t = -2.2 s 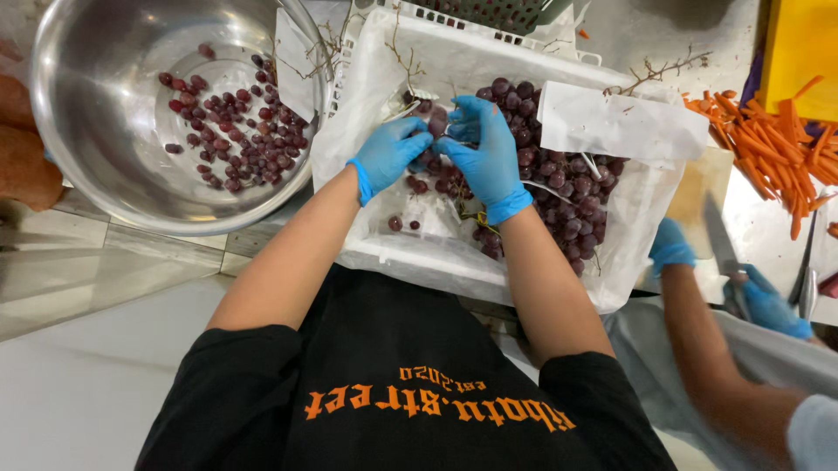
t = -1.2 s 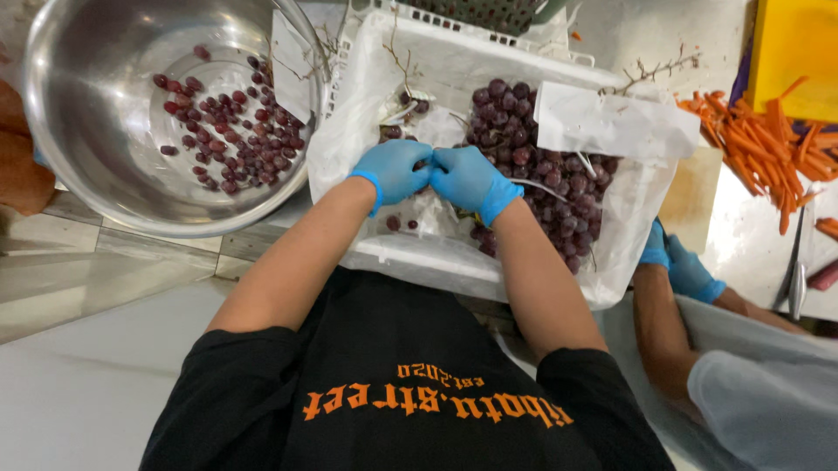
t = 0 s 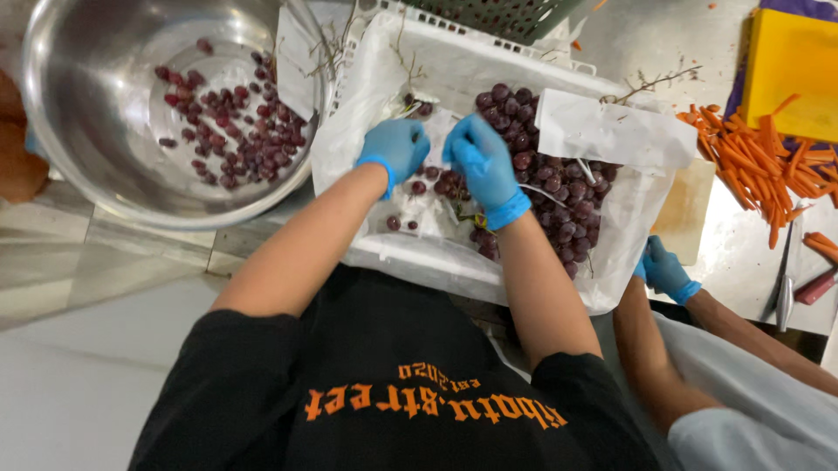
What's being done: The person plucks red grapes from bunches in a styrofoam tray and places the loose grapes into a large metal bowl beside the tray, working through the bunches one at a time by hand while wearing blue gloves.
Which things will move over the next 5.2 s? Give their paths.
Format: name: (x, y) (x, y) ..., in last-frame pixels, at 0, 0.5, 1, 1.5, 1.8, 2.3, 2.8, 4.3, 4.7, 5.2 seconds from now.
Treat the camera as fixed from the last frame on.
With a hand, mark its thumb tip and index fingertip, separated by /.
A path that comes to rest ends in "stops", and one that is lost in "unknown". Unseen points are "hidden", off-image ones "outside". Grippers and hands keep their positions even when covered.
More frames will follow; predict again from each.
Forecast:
small bunch of red grapes: (422, 154) (426, 158) (406, 145) (394, 158) (394, 159) (370, 160) (386, 146) (405, 157) (409, 150) (423, 148)
left hand: (426, 138)/(421, 140) (422, 128)/(426, 139) (412, 151)/(413, 143) (397, 162)/(388, 157) (398, 164)/(388, 160) (370, 151)/(371, 152) (387, 138)/(390, 139) (402, 134)/(399, 138) (411, 118)/(416, 128) (423, 122)/(434, 133)
right hand: (456, 144)/(452, 147) (454, 159)/(435, 137) (426, 151)/(429, 141) (406, 165)/(411, 159) (405, 166)/(410, 162) (405, 157)/(406, 158) (411, 151)/(395, 133) (479, 97)/(476, 105) (444, 138)/(442, 138) (414, 164)/(423, 137)

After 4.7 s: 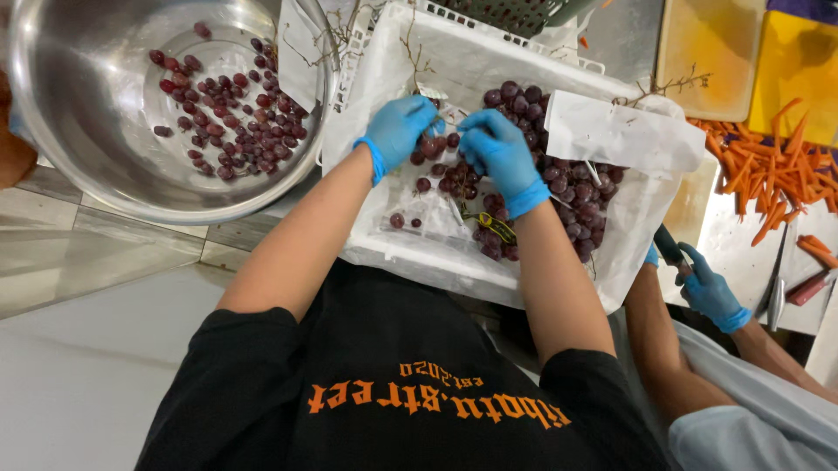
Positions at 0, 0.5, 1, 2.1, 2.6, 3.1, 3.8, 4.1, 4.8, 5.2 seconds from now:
small bunch of red grapes: (431, 143) (446, 142) (457, 144) (458, 151) (458, 153) (446, 142) (451, 143) (460, 148) (456, 154) (459, 163)
left hand: (437, 109)/(440, 120) (449, 114)/(458, 127) (457, 147)/(457, 143) (457, 155)/(456, 150) (458, 154)/(453, 149) (451, 138)/(447, 127) (450, 130)/(448, 133) (458, 141)/(454, 141) (451, 144)/(456, 135) (463, 158)/(463, 157)
right hand: (470, 133)/(467, 133) (437, 158)/(449, 130) (464, 148)/(469, 135) (462, 159)/(460, 148) (487, 137)/(479, 142) outside (440, 157)/(450, 142) (470, 157)/(465, 140) (470, 152)/(470, 144) (466, 148)/(469, 147)

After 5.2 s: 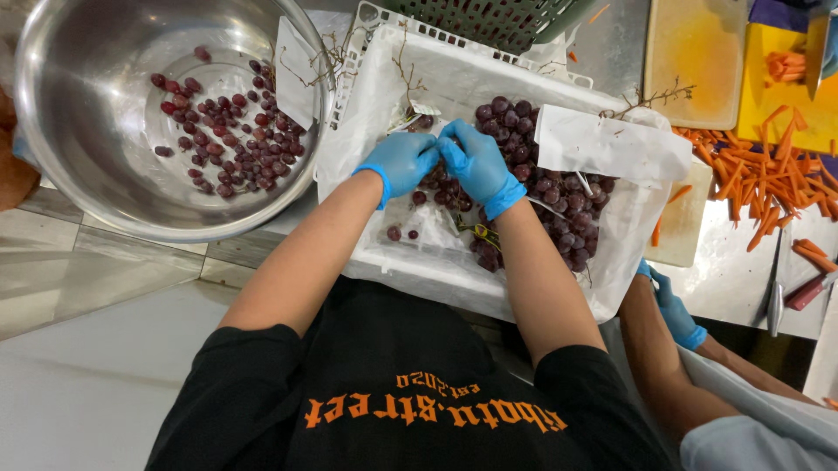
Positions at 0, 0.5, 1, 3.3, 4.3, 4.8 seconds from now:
small bunch of red grapes: (433, 160) (434, 160) (427, 154) (437, 151) (445, 143) (447, 144)
left hand: (438, 154)/(439, 153) (435, 146)/(433, 152) (435, 135)/(433, 153) (443, 149)/(435, 150) stops
right hand: (439, 141)/(443, 141) (439, 138)/(437, 145) (434, 135)/(434, 141) (511, 57)/(509, 27) (453, 154)/(452, 138) (454, 149)/(458, 145)

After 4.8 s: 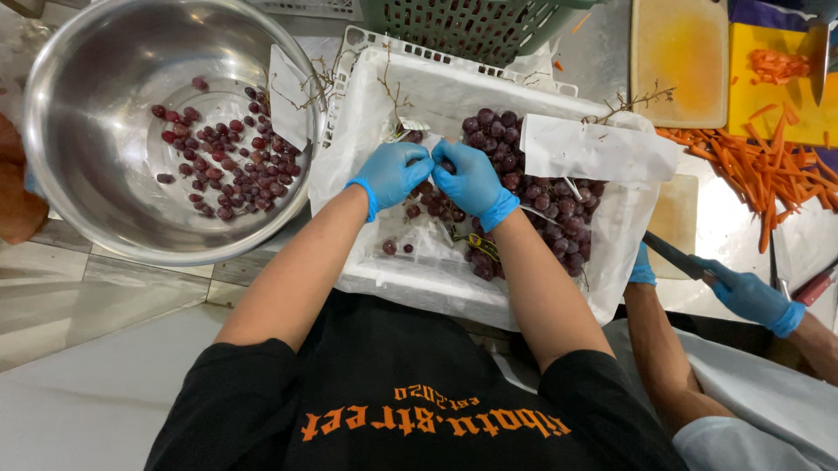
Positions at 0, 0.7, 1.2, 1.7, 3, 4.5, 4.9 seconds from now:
small bunch of red grapes: (427, 165) (413, 151) (423, 161) (425, 154) (416, 138) (418, 145) (409, 144)
left hand: (428, 168)/(422, 171) (419, 144)/(413, 150) (423, 145)/(419, 149) (430, 157)/(425, 155) (421, 146)/(410, 142) (424, 143)/(425, 143) (423, 147)/(413, 140)
right hand: (434, 169)/(438, 165) (480, 129)/(474, 134) (445, 152)/(436, 153) (434, 168)/(434, 159) (428, 159)/(422, 151) (471, 126)/(465, 136) (421, 160)/(420, 153)

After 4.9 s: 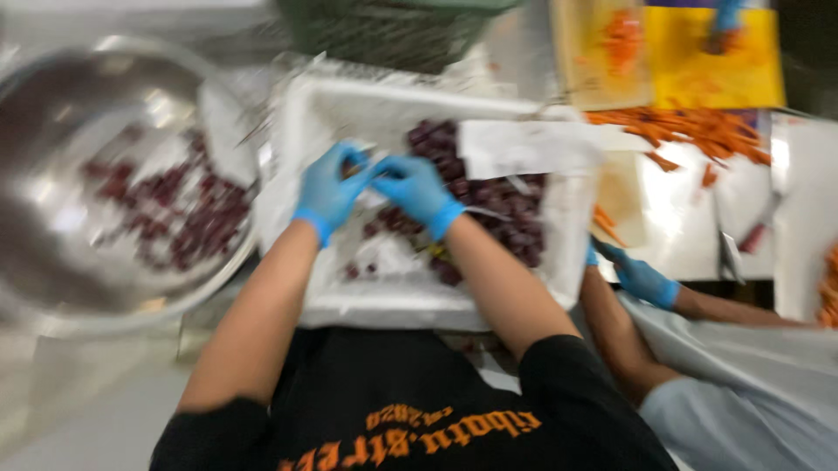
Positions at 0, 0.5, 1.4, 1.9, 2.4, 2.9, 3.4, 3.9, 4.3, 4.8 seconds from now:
small bunch of red grapes: (356, 167) (353, 167) (360, 157) (354, 165) (361, 159) (362, 156) (369, 167) (363, 166) (371, 157) (371, 162)
left hand: (371, 169)/(360, 163) (355, 162)/(351, 155) (373, 160)/(369, 156) (351, 147)/(361, 138) (356, 149)/(366, 130) (357, 152)/(368, 137) (370, 164)/(375, 153) (363, 150)/(367, 154) (360, 135)/(368, 137) (372, 148)/(375, 144)
right hand: (371, 181)/(369, 175) (368, 173)/(366, 173) (375, 145)/(367, 159) (395, 138)/(381, 142) (384, 158)/(375, 143) (374, 151)/(370, 158) (376, 163)/(378, 167) (425, 126)/(420, 138) (403, 135)/(391, 133) (380, 169)/(380, 158)

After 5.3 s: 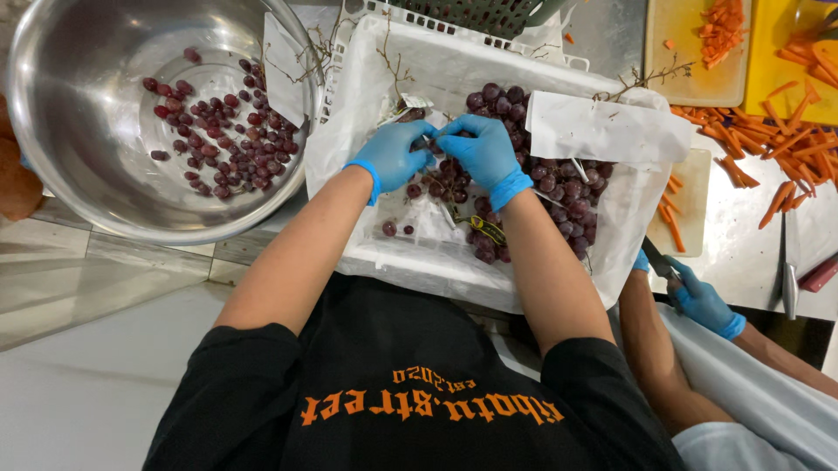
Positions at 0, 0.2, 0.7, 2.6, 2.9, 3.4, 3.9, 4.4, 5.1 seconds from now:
small bunch of red grapes: (426, 144) (420, 141) (420, 143) (394, 122) (418, 115) (420, 117) (431, 114) (422, 113) (433, 125)
left hand: (425, 153)/(435, 141) (422, 141)/(425, 138) (426, 143)/(419, 142) (395, 116)/(421, 92) (403, 122)/(427, 72) (414, 112)/(425, 95) (430, 129)/(430, 106) (416, 124)/(433, 87) (424, 114)/(415, 129)
right hand: (441, 145)/(442, 139) (438, 158)/(439, 148) (428, 157)/(425, 153) unknown

